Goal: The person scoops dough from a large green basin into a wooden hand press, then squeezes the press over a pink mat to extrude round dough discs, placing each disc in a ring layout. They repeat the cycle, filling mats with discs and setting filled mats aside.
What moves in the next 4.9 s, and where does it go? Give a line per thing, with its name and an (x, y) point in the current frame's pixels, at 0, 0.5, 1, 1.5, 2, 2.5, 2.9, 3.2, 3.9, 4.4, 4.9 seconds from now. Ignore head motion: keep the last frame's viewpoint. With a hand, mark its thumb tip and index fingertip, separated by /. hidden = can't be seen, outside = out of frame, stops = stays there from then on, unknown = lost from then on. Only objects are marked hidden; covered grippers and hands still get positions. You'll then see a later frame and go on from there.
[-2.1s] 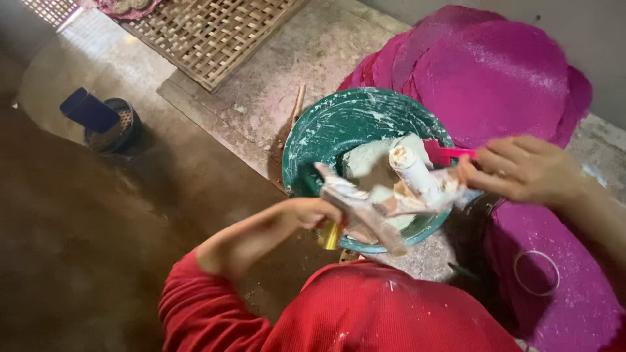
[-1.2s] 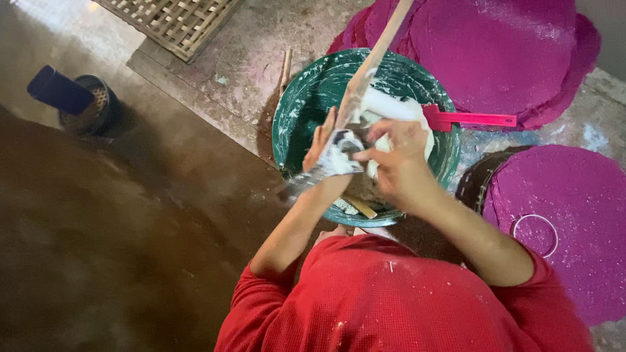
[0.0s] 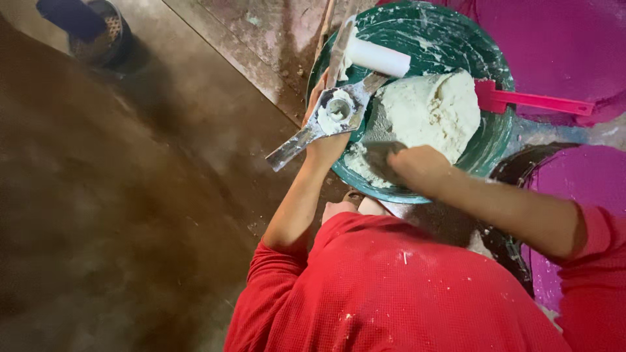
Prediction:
wooden hand press with brass barrel: (339, 101) (382, 119) (402, 142) (410, 129) (407, 116) (387, 88) (388, 78) (376, 94) (405, 87) (407, 111) outside
small wooden dough spatula: (379, 152) (436, 153) (436, 168) (418, 149) (435, 135) (414, 132) (409, 124) (498, 73) (416, 80) (383, 114) (356, 142)
left hand: (361, 105)/(333, 69) (394, 138)/(395, 95) (407, 169)/(411, 154) (427, 152)/(440, 122) (419, 138)/(426, 99) (395, 93)/(386, 53) (396, 101)/(388, 66) (368, 130)/(377, 108) (410, 133)/(416, 115) (396, 153)/(409, 140) (568, 309)/(584, 288)
right hand: (395, 167)/(401, 164) (487, 169)/(472, 165) (500, 189)/(490, 175) (466, 161)/(467, 153) (512, 151)/(496, 140) (436, 154)/(434, 119) (438, 157)/(436, 130) (540, 113)/(535, 87) (439, 114)/(436, 101) (480, 128)/(480, 90) outside

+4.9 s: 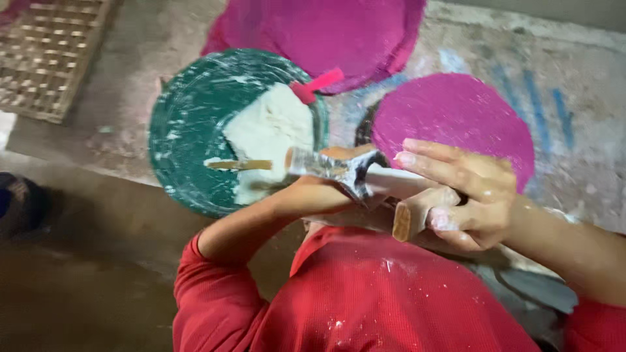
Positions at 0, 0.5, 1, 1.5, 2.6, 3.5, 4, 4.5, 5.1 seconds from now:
wooden hand press with brass barrel: (372, 181) (478, 147) (472, 144) (456, 143) (456, 133) (581, 180) (583, 190) (588, 198) (589, 204)
white plastic ring: (421, 154) (421, 154) (421, 154) (421, 154) (421, 154) (428, 163) (431, 163) (410, 129) (410, 129)
left hand: (375, 200)/(383, 179) (475, 163)/(477, 135) (402, 82)/(419, 89) (394, 94)/(400, 100) (402, 80)/(410, 85) (423, 185)/(416, 132) (429, 186)/(429, 136) (427, 157)/(443, 143) (445, 173)/(450, 168)
right hand: (438, 210)/(430, 200) (550, 194)/(488, 182) (514, 159)/(503, 191) (485, 150)/(488, 190) (485, 147)/(484, 177) (600, 227)/(552, 194) (598, 239)/(551, 204) (599, 244)/(551, 212) (597, 251)/(553, 215)

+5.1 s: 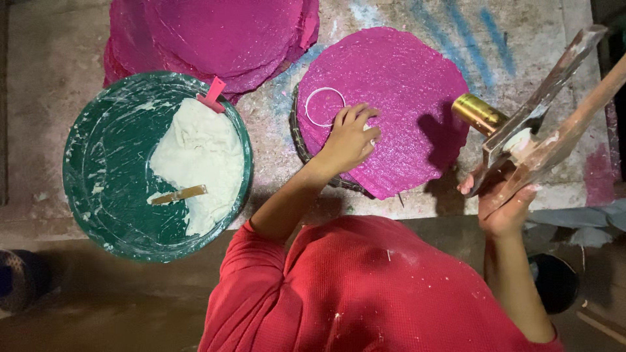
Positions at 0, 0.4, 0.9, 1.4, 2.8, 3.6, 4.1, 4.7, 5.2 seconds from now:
wooden hand press with brass barrel: (523, 139) (527, 135) (487, 121) (361, 134) (341, 101) (358, 86) (457, 79) (467, 95) (253, 276)
white plastic ring: (326, 107) (326, 107) (337, 134) hidden (339, 134) (339, 134) (342, 132) (351, 76) (351, 76)
left hand: (374, 144)/(378, 137) (304, 122)/(284, 96) (340, 157)/(338, 152) (256, 86)/(295, 84) (254, 72)/(276, 80) (304, 115)/(313, 103) (349, 154)/(317, 104) (381, 134)/(369, 49) (250, 271)/(265, 223)
right hand: (539, 191)/(493, 159) (546, 187)/(495, 156) (514, 172)/(466, 145) (402, 130)/(401, 167) (370, 101)/(395, 121) (394, 91)/(404, 117) (486, 114)/(444, 125) (459, 156)/(453, 161) (278, 267)/(278, 214)

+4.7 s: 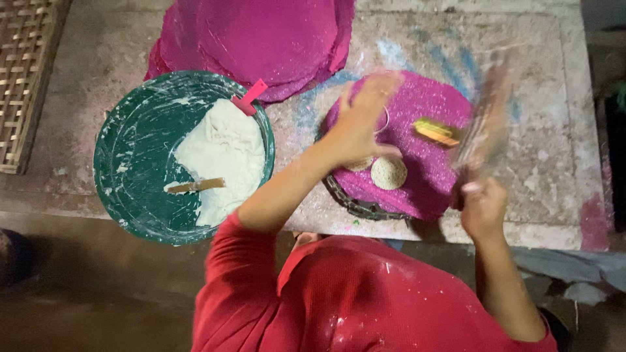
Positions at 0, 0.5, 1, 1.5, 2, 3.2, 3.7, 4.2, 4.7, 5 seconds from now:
wooden hand press with brass barrel: (477, 132) (275, 259) (171, 191) (121, 176) (118, 189) (140, 159) (147, 153) (126, 153) (137, 155) (134, 157)
small wooden dough spatula: (196, 186) (196, 186) (196, 186) (170, 174) hidden (173, 147) (146, 160) (144, 161) (153, 153) (177, 153)
left hand: (397, 156)/(398, 81) (269, 256)/(290, 214) (129, 225)/(152, 205) (146, 183)/(143, 183) (139, 182)/(111, 176) (158, 170)/(135, 144) (165, 175)/(142, 141) (148, 171)/(109, 131) (160, 174)/(131, 142) (150, 168)/(139, 152)
right hand: (466, 184)/(460, 190) (304, 247)/(307, 203) (252, 122)/(231, 119) (203, 173)/(195, 164) (175, 170)/(179, 163) (173, 143)/(173, 139) (138, 155)/(136, 151) (129, 163)/(124, 155) (149, 142)/(140, 140) (164, 153)/(155, 152)

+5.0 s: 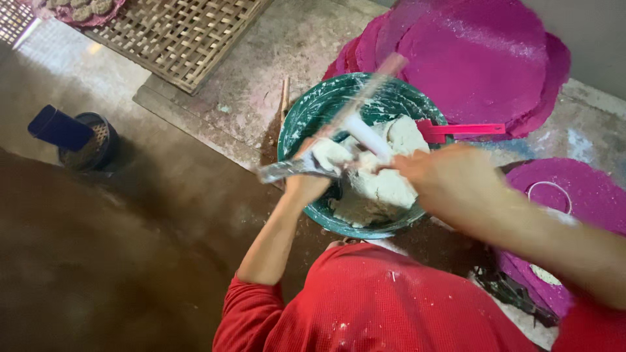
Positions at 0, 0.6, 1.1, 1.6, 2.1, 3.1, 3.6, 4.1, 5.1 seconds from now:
wooden hand press with brass barrel: (333, 150) (319, 129) (304, 109) (550, 276) (584, 344) outside outside outside (610, 271)
small wooden dough spatula: (377, 166) (366, 134) (351, 188) (348, 207) stops
round pink mat on dark tray: (565, 230) (565, 230) (565, 230) (565, 230) (565, 230) (570, 266) (576, 277) (570, 256) (618, 264)
left hand: (340, 165)/(338, 147) (336, 147)/(321, 114) (324, 139)/(321, 125) (512, 289)/(513, 259) (563, 346)/(554, 331) (491, 246)/(486, 220) (496, 253)/(487, 231) (489, 254)/(482, 239) (550, 185)/(570, 195)
right hand: (416, 177)/(402, 169) (390, 163)/(383, 143) (380, 195)/(375, 165) outside outside outside outside outside outside/(620, 345)

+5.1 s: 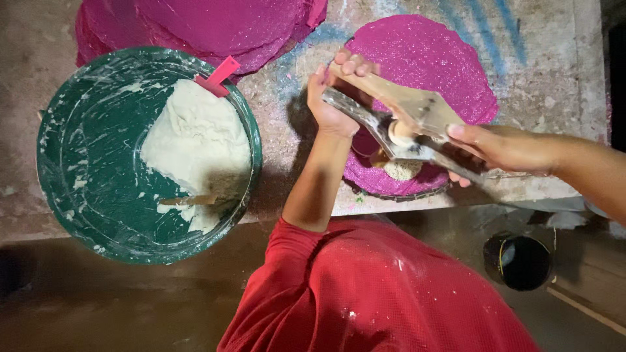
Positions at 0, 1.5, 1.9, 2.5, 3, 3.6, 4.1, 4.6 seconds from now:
wooden hand press with brass barrel: (406, 119) (388, 103) (381, 101) (514, 121) (524, 115) (367, 62) (370, 62) (357, 73)
white plastic ring: (368, 139) (368, 139) (368, 139) (370, 136) (357, 92) stops
left hand: (317, 66)/(338, 65) (312, 50)/(326, 57) (307, 51)/(325, 53) (370, 163)/(369, 105) (362, 119)/(354, 62) (262, 17)/(295, 32) (290, 28)/(305, 39) (276, 30)/(296, 40)
right hand: (450, 129)/(450, 172) (419, 120)/(428, 143) (410, 121)/(415, 135) (539, 185)/(494, 162) (550, 176)/(502, 151) (402, 61)/(424, 102) (403, 62)/(419, 82) (393, 74)/(409, 99)

